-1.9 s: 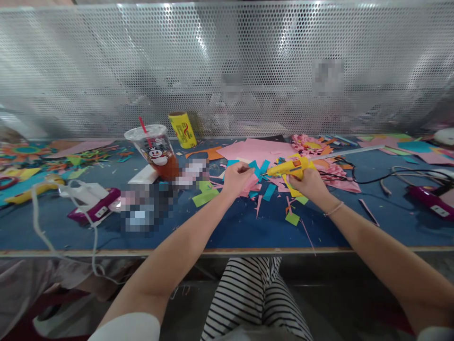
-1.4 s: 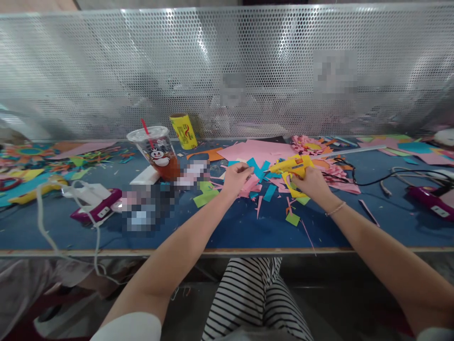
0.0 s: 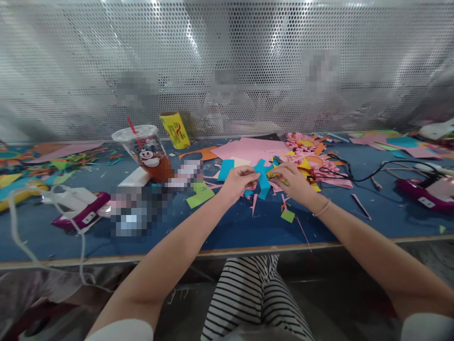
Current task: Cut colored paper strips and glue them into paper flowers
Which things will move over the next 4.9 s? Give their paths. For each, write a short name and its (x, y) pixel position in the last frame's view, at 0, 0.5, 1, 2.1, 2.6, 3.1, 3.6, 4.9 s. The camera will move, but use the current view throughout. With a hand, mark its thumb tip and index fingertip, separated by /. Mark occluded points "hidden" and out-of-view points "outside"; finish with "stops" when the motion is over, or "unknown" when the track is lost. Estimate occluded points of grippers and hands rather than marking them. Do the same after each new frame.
left hand: (263, 175)/(256, 176) (267, 181)/(260, 178) (269, 179)/(265, 178) (270, 179)/(264, 179) (272, 182)/(267, 183) (265, 175)/(259, 177) (260, 174)/(254, 176) (260, 177)/(255, 178)
right hand: (275, 179)/(271, 175) (272, 187)/(271, 185) (271, 180)/(276, 182) (270, 178)/(272, 177) (272, 177)/(274, 177) (279, 175)/(286, 165) (283, 176)/(294, 172) unknown

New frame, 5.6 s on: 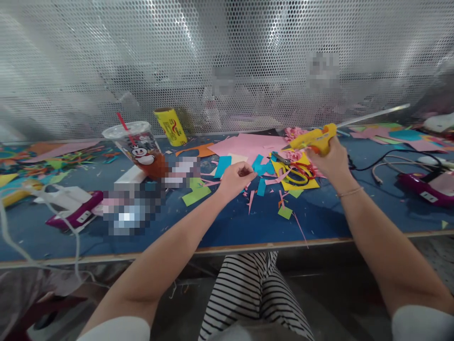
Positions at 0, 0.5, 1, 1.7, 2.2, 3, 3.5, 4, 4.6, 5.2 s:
yellow hot glue gun: (316, 139) (294, 151) (293, 150) (292, 159) (304, 167) stops
small blue paper strip: (258, 169) (260, 170) (259, 169) (255, 163) (247, 156) (269, 150) (266, 153) (268, 150) (256, 164) (259, 155)
pink and blue paper flower with yellow center: hidden hidden hidden hidden (239, 184) (239, 184) (244, 181) (243, 177) (242, 171) (246, 163)
left hand: (257, 175)/(252, 176) (259, 176)/(254, 177) (258, 175)/(253, 176) (254, 169)/(249, 171) (248, 164)/(246, 165) (237, 205)/(245, 173) (232, 189)/(246, 181) unknown
right hand: (309, 151)/(320, 142) (292, 162)/(299, 158) (293, 162)/(299, 160) (289, 166)/(302, 158) (250, 165)/(253, 162) (266, 153)/(268, 155) (263, 156)/(266, 156) (270, 150)/(271, 151) (259, 164)/(258, 157) (263, 162)/(261, 158)

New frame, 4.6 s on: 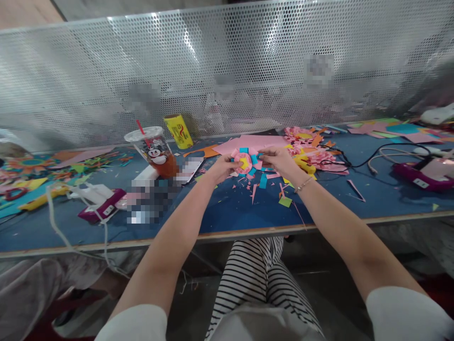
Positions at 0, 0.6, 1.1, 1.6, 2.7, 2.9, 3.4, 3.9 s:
small blue paper strip: (256, 158) (258, 149) hidden hidden hidden hidden hidden hidden
right hand: (259, 158)/(258, 152) (262, 155)/(260, 151) (258, 162)/(253, 161) (263, 156)/(256, 156) (262, 154)/(258, 151) (263, 153)/(259, 150) (263, 151)/(260, 150) (256, 162)/(257, 147)

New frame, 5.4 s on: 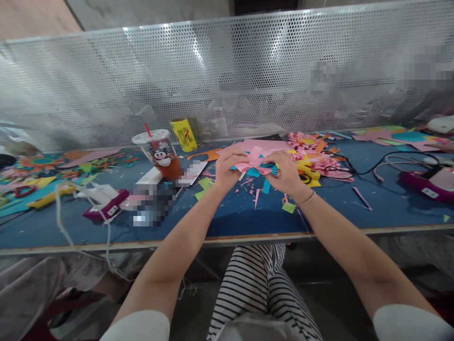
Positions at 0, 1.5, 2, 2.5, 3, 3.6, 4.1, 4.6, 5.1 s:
yellow hot glue gun: (304, 165) hidden (349, 147) (365, 148) (398, 150) (398, 150) hidden hidden hidden
pink and blue paper flower with yellow center: (254, 162) (237, 151) (240, 156) (243, 156) (247, 162) stops
left hand: (252, 165)/(251, 163) (230, 159)/(233, 151) (233, 161)/(237, 155) (242, 159)/(238, 155) (248, 164)/(242, 158) (249, 166)/(245, 161) (249, 166)/(242, 164) stops

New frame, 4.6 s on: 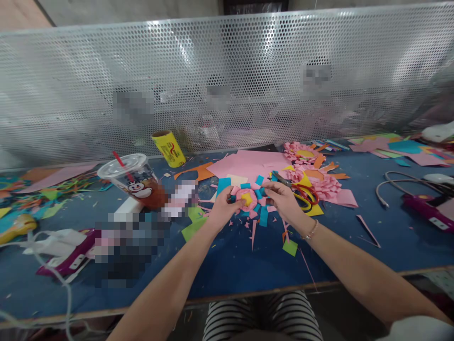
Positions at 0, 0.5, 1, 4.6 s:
pink and blue paper flower with yellow center: (246, 199) (246, 198) (245, 198) (243, 211)
left hand: (247, 200)/(238, 198) (245, 201)/(238, 198) (246, 199)/(238, 197) (254, 187)/(244, 194)
right hand: (264, 190)/(262, 188) (265, 189)/(262, 187) (263, 192)/(260, 186) (261, 195)/(253, 183)

